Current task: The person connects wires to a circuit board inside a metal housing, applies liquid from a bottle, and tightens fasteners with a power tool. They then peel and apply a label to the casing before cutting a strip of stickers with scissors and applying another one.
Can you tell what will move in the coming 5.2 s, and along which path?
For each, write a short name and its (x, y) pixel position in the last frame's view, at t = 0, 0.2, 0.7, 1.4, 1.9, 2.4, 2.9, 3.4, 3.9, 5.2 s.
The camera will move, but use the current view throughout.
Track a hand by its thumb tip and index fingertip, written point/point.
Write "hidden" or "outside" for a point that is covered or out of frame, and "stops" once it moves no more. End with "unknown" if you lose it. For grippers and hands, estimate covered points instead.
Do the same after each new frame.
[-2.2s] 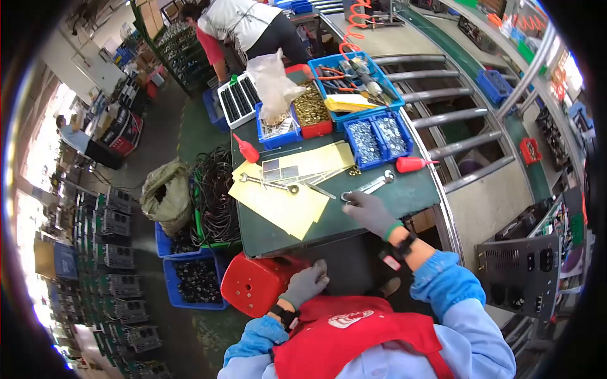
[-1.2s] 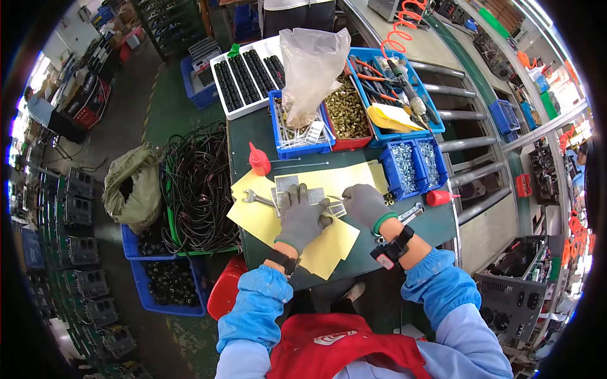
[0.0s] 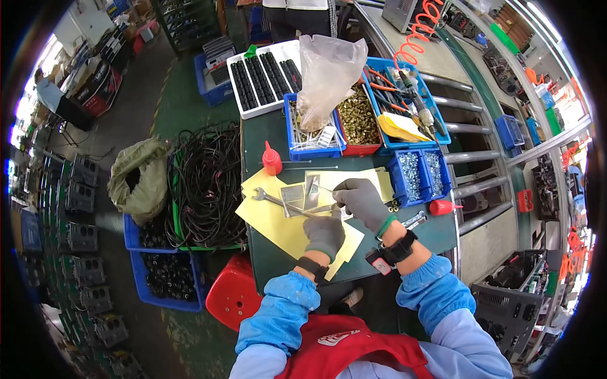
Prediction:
metal tweezers: (327, 189) (351, 190) (462, 278) (482, 355) (491, 358) (501, 350) (501, 351) (500, 351) hidden outside
silver rectangular label: (311, 190) (332, 178) (447, 260) (475, 344) (490, 346) (505, 336) (506, 336) (505, 335) hidden hidden
left hand: (336, 226)/(333, 206) (340, 225)/(335, 207) (447, 268)/(437, 262) (482, 349)/(481, 346) (494, 349)/(493, 344) (507, 335)/(505, 330) (507, 334)/(508, 331) (506, 335)/(509, 328) (500, 342)/(497, 348) (508, 336)/(506, 336)
right hand: (337, 196)/(335, 197) (366, 199)/(361, 199) (470, 295)/(470, 288) (481, 360)/(479, 356) (494, 356)/(491, 356) (504, 343)/(502, 344) (503, 342)/(502, 344) (504, 344)/(504, 345) (486, 356)/(486, 349) outside

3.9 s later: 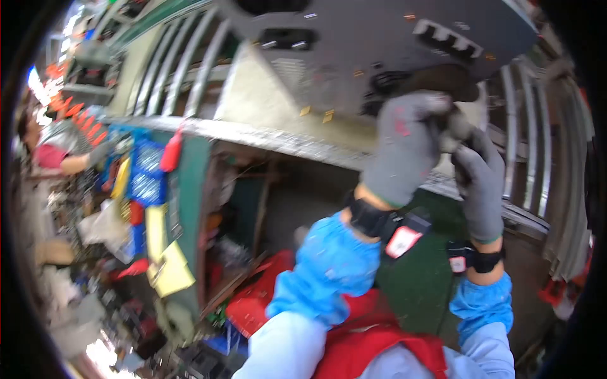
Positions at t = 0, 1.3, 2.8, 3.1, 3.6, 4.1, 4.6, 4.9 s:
metal tweezers: hidden (563, 174) (561, 142) (559, 143) (557, 139) (577, 117) hidden (574, 99)
long strip of barcode stickers: hidden outside (536, 25) (532, 24) (521, 17) hidden hidden hidden
left hand: (430, 101)/(449, 115) (506, 37)/(504, 40) (556, 130)/(553, 131) (555, 132)/(553, 134) (558, 127)/(555, 129) (546, 125)/(538, 117) (514, 143)/(505, 138) (513, 144)/(502, 140)
right hand: (464, 151)/(453, 132) (566, 184)/(559, 178) (567, 155)/(559, 151) (565, 156)/(557, 151) (562, 148)/(557, 140) (580, 131)/(576, 126) unknown

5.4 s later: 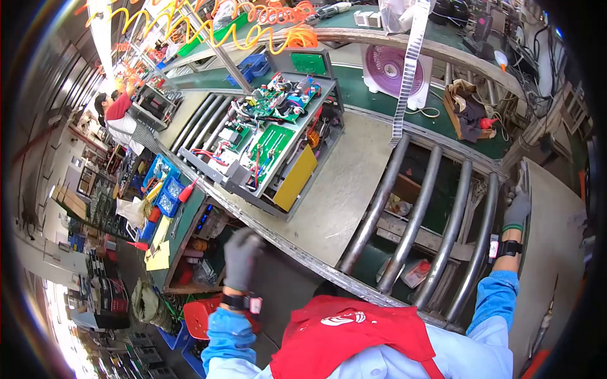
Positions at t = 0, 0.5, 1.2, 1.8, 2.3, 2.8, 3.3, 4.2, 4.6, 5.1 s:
metal tweezers: (454, 210) (324, 237) (239, 192) (241, 192) (251, 231) (187, 246) (169, 238) stops
small white barcode sticker: (424, 199) (304, 226) (215, 180) (204, 183) (204, 181) hidden hidden hidden hidden hidden
black cable with pink terminals: hidden hidden hidden hidden hidden hidden hidden hidden (168, 294) (132, 303)
left hand: (256, 239)/(257, 231) (191, 149)/(197, 146) (195, 175)/(195, 159) (209, 182)/(200, 160) (208, 192)/(194, 172) (221, 350)/(224, 354) (202, 345)/(208, 346) (173, 301)/(174, 302) (169, 290)/(170, 291) (133, 304)/(135, 304)
right hand: (517, 187)/(514, 186) (320, 253)/(322, 243) (233, 206)/(235, 193) (236, 205)/(237, 193) (245, 235)/(250, 225) (185, 248)/(185, 246) (169, 242)/(167, 238) (155, 285)/(154, 284) stops

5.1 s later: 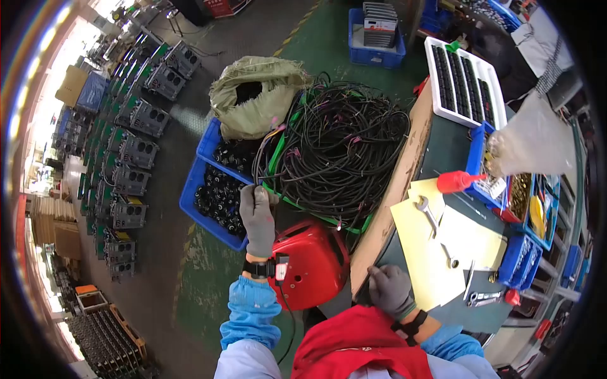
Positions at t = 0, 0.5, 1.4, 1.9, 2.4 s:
black cable with pink terminals: (259, 175) hidden outside outside outside
right hand: (373, 280)/(371, 269) outside/(231, 367) outside outside unknown

